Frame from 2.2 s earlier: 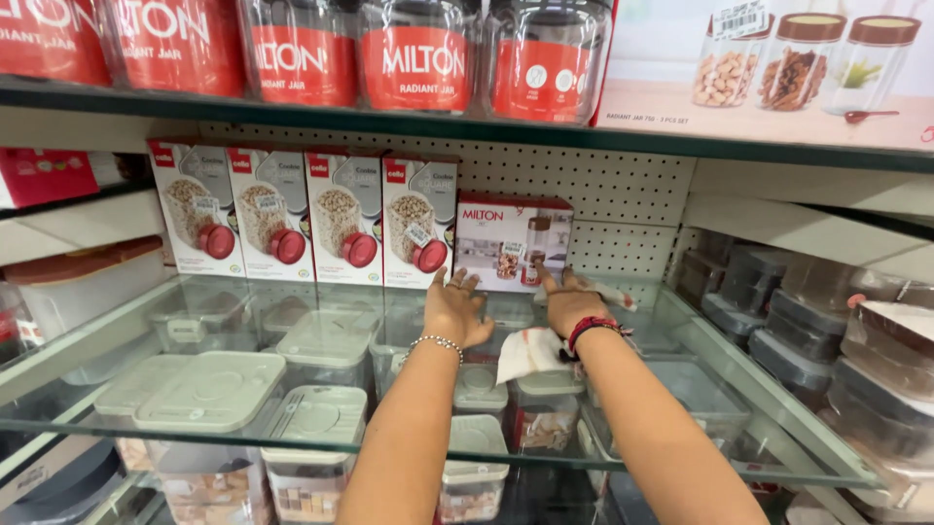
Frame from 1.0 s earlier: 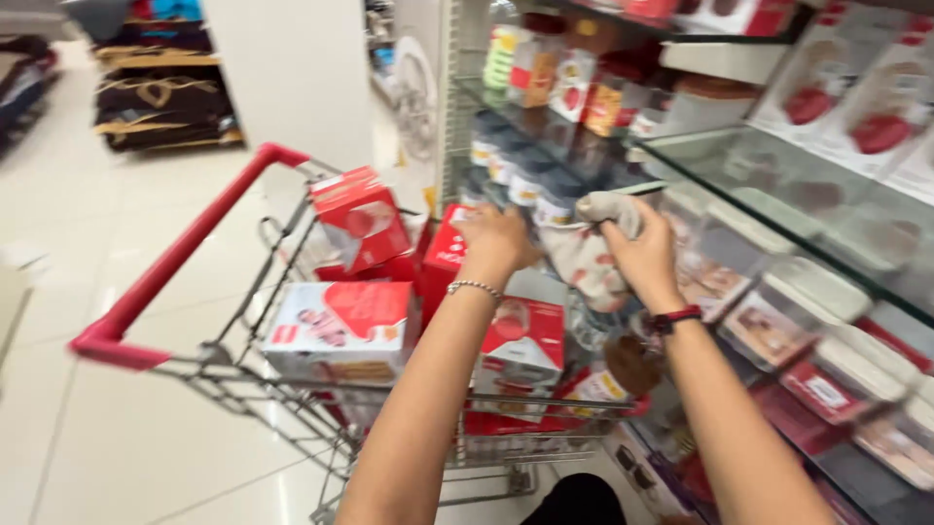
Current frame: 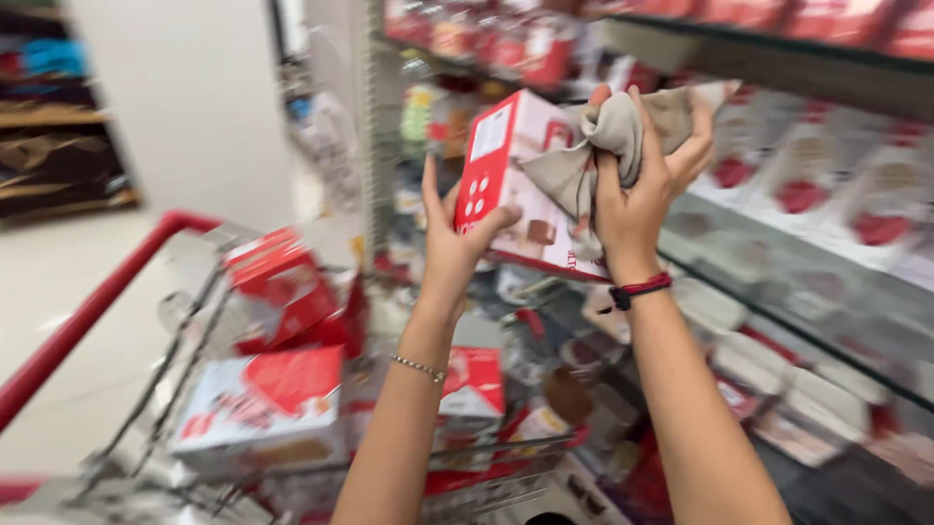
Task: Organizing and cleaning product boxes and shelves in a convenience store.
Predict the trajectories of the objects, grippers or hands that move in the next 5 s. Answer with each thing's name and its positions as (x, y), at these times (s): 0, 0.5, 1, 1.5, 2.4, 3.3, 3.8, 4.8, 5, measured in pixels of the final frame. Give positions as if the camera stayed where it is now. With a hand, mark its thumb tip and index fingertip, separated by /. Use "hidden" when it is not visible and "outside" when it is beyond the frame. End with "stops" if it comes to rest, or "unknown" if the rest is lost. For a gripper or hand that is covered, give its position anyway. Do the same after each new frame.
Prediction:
white cloth with red print: (613, 146) outside outside outside outside outside outside outside outside
red and white Milton jar box: (537, 187) outside outside outside outside (902, 297) outside outside outside
left hand: (510, 212)/(423, 152) (876, 252)/(839, 235) (861, 255)/(876, 264) (924, 325)/(882, 251) (920, 281)/(872, 266) (833, 231)/(790, 225) (916, 270)/(914, 148) (877, 317)/(877, 237) (868, 322)/(870, 241)
right hand: (602, 145)/(636, 96) outside (932, 278)/outside outside outside outside outside outside outside

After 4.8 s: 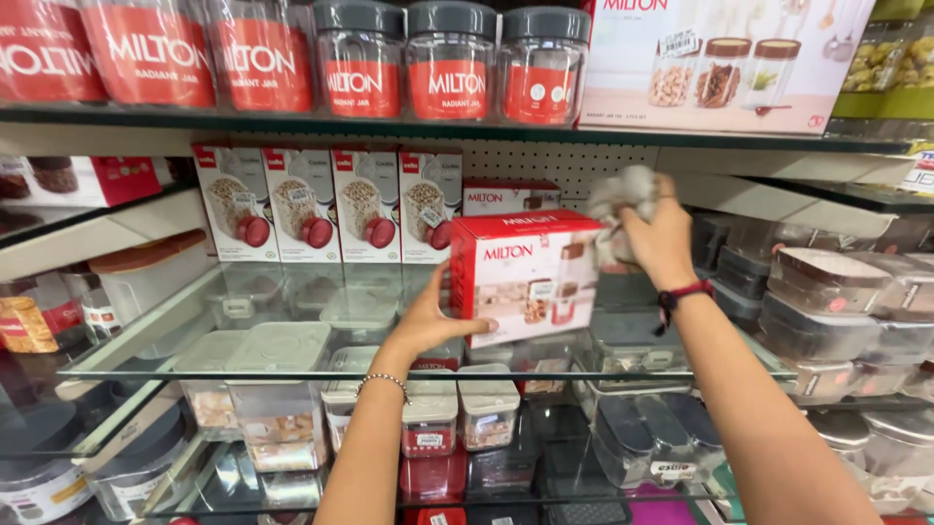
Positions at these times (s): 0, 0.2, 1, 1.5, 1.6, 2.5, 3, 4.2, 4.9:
white cloth with red print: (619, 211) (559, 199) (572, 218) (480, 228) (481, 239) (554, 211) (525, 287) (600, 278) (571, 250)
red and white Milton jar box: (525, 277) (526, 280) (527, 281) (524, 289) (516, 295) (528, 302) (529, 286) (528, 282) (515, 264)
left hand: (491, 329)/(455, 258) (489, 336)/(453, 263) (488, 332)/(456, 263) (493, 332)/(453, 263) (487, 320)/(442, 261) (490, 243)/(498, 235) (476, 242)/(507, 232) (578, 242)/(572, 225) (500, 306)/(440, 249)
right hand: (625, 207)/(648, 175) (558, 209)/(565, 190) (574, 204)/(571, 198) (460, 261)/(478, 215) (478, 263)/(484, 218) (550, 236)/(532, 216) (535, 292)/(521, 267) (579, 302)/(621, 218) (553, 267)/(560, 214)

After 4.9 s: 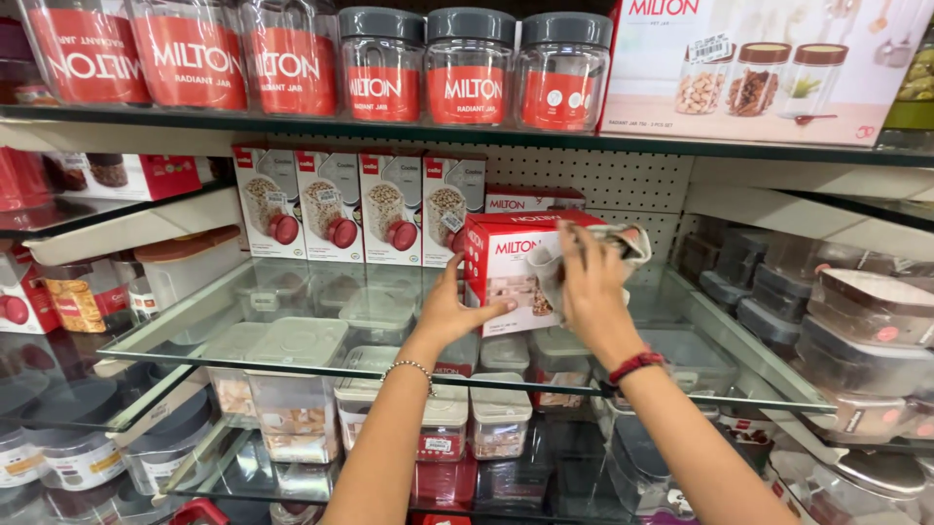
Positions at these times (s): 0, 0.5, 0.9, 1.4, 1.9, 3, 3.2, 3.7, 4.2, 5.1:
white cloth with red print: (584, 260) (492, 249) (551, 236) (485, 244) (615, 254) (688, 321) (689, 324) (684, 319) (702, 297) (664, 296)
red and white Milton jar box: (528, 271) (532, 275) (520, 275) (544, 277) (545, 265) (669, 248) (667, 244) (663, 244) (654, 223) (660, 218)
left hand: (510, 312)/(456, 252) (507, 317)/(459, 255) (509, 318)/(462, 255) (517, 318)/(470, 254) (514, 309)/(469, 247) (611, 286)/(586, 281) (602, 279)/(581, 276) (626, 310)/(628, 284) (618, 290)/(619, 260) (615, 279)/(604, 263)
right hand: (565, 276)/(574, 223) (478, 217)/(468, 213) (533, 214)/(530, 206) (484, 220)/(465, 208) (631, 246)/(655, 220) (686, 300)/(724, 281) (684, 302)/(714, 295) (685, 302)/(698, 265) (660, 301)/(659, 251) (645, 287)/(671, 274)

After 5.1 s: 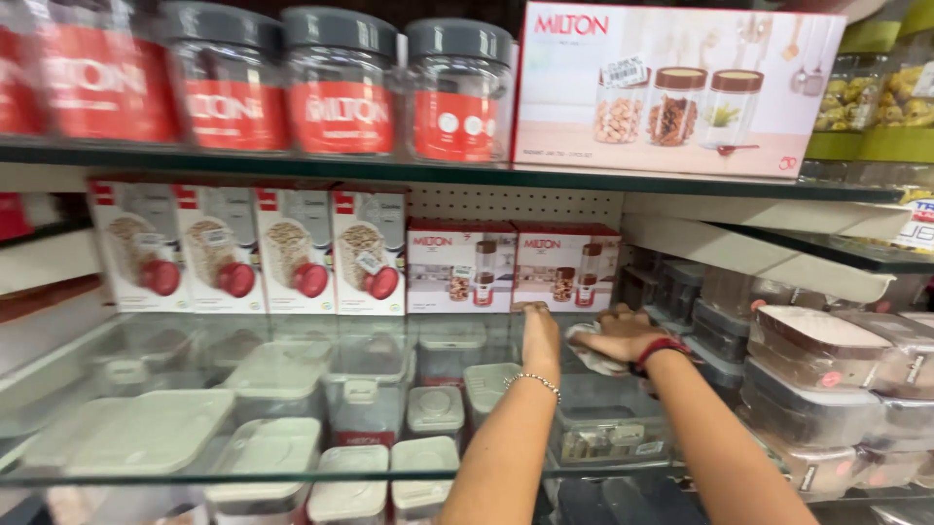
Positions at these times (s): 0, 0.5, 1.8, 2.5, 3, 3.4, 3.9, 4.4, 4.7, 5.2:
white cloth with red print: (595, 347) (443, 440) outside (405, 309) (469, 298) (441, 273) (396, 300) (436, 285) (375, 307) (446, 282)
red and white Cello cookie jar box: hidden hidden outside (381, 366) (461, 381) (465, 362) (465, 375) (451, 364) (465, 365) (460, 366)
left hand: (545, 329)/(534, 312) (416, 445)/(412, 427) unknown
right hand: (574, 339)/(601, 322) (426, 427)/(410, 399) outside (415, 300)/(408, 244) (474, 307)/(459, 278) (447, 288)/(454, 265) (398, 312)/(388, 279) (439, 300)/(442, 263) (379, 316)/(380, 276) (445, 284)/(448, 271)

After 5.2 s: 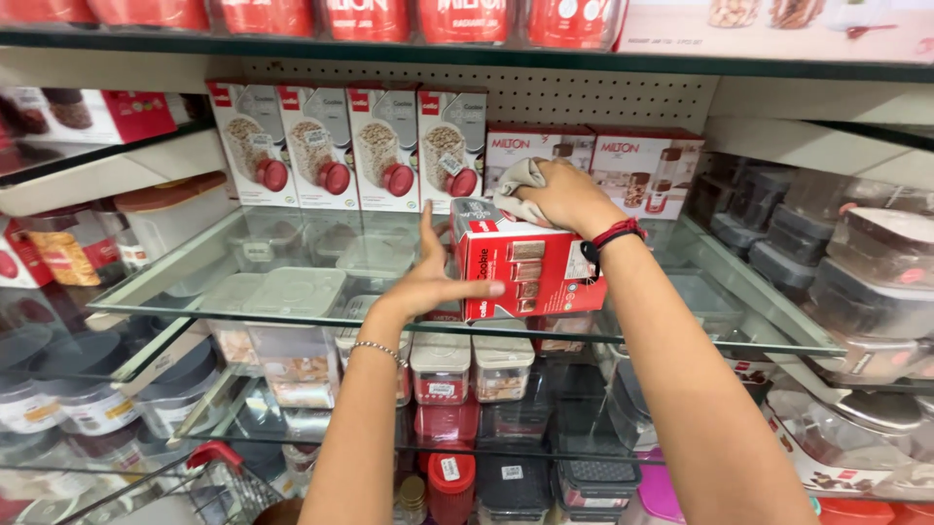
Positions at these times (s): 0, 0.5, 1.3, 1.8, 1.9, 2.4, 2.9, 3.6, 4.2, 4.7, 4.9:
white cloth with red print: (518, 190) (531, 187) (647, 149) (509, 163) (521, 150) (602, 138) (609, 271) stops
red and white Cello cookie jar box: (528, 262) (534, 261) (568, 227) (562, 234) (568, 236) (583, 230) (527, 198) (579, 126) (564, 111) stops
left hand: (493, 290)/(423, 206) (498, 307)/(458, 207) (556, 262)/(515, 213) (554, 260)/(506, 215) (557, 272)/(507, 217) (569, 283)/(515, 223) (543, 242)/(458, 193) (517, 139)/(565, 90) (513, 146)/(549, 100) (505, 140)/(545, 96) (515, 155)/(477, 85)
right hand: (517, 191)/(518, 180) (528, 190)/(521, 176) (658, 150)/(654, 135) (501, 150)/(501, 117) (519, 147)/(504, 139) (608, 144)/(620, 120) (607, 215)/(617, 189) (580, 162)/(616, 106) (581, 139)/(636, 111) (578, 134)/(641, 101) (580, 140)/(617, 133)

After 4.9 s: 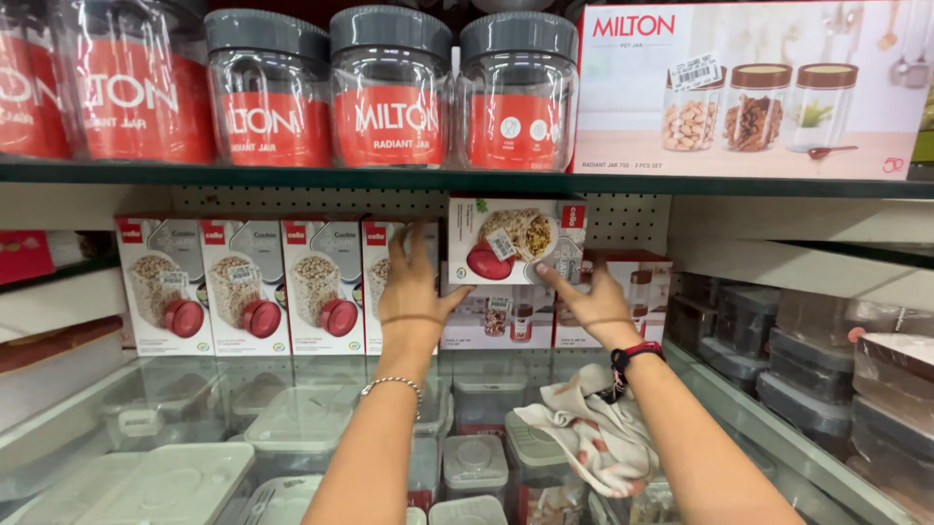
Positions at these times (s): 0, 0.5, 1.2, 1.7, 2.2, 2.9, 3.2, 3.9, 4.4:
red and white Cello cookie jar box: (517, 241) (514, 240) (517, 244) (514, 241) (516, 235) (515, 231) (530, 238) (531, 299) (501, 334)
left hand: (470, 291)/(423, 220) (475, 271)/(443, 232) (472, 261)/(449, 252) (469, 262)/(443, 244) (477, 257)/(449, 243) (475, 243)/(453, 249) (475, 240)/(450, 263) (439, 251)/(439, 309) (450, 250)/(440, 257)
right hand: (540, 273)/(579, 263) (562, 255)/(575, 257) (571, 244)/(581, 259) (558, 251)/(566, 263) (572, 233)/(574, 255) (579, 225)/(579, 244) (606, 218)/(602, 247) (567, 261)/(579, 265) (520, 368)/(515, 338)

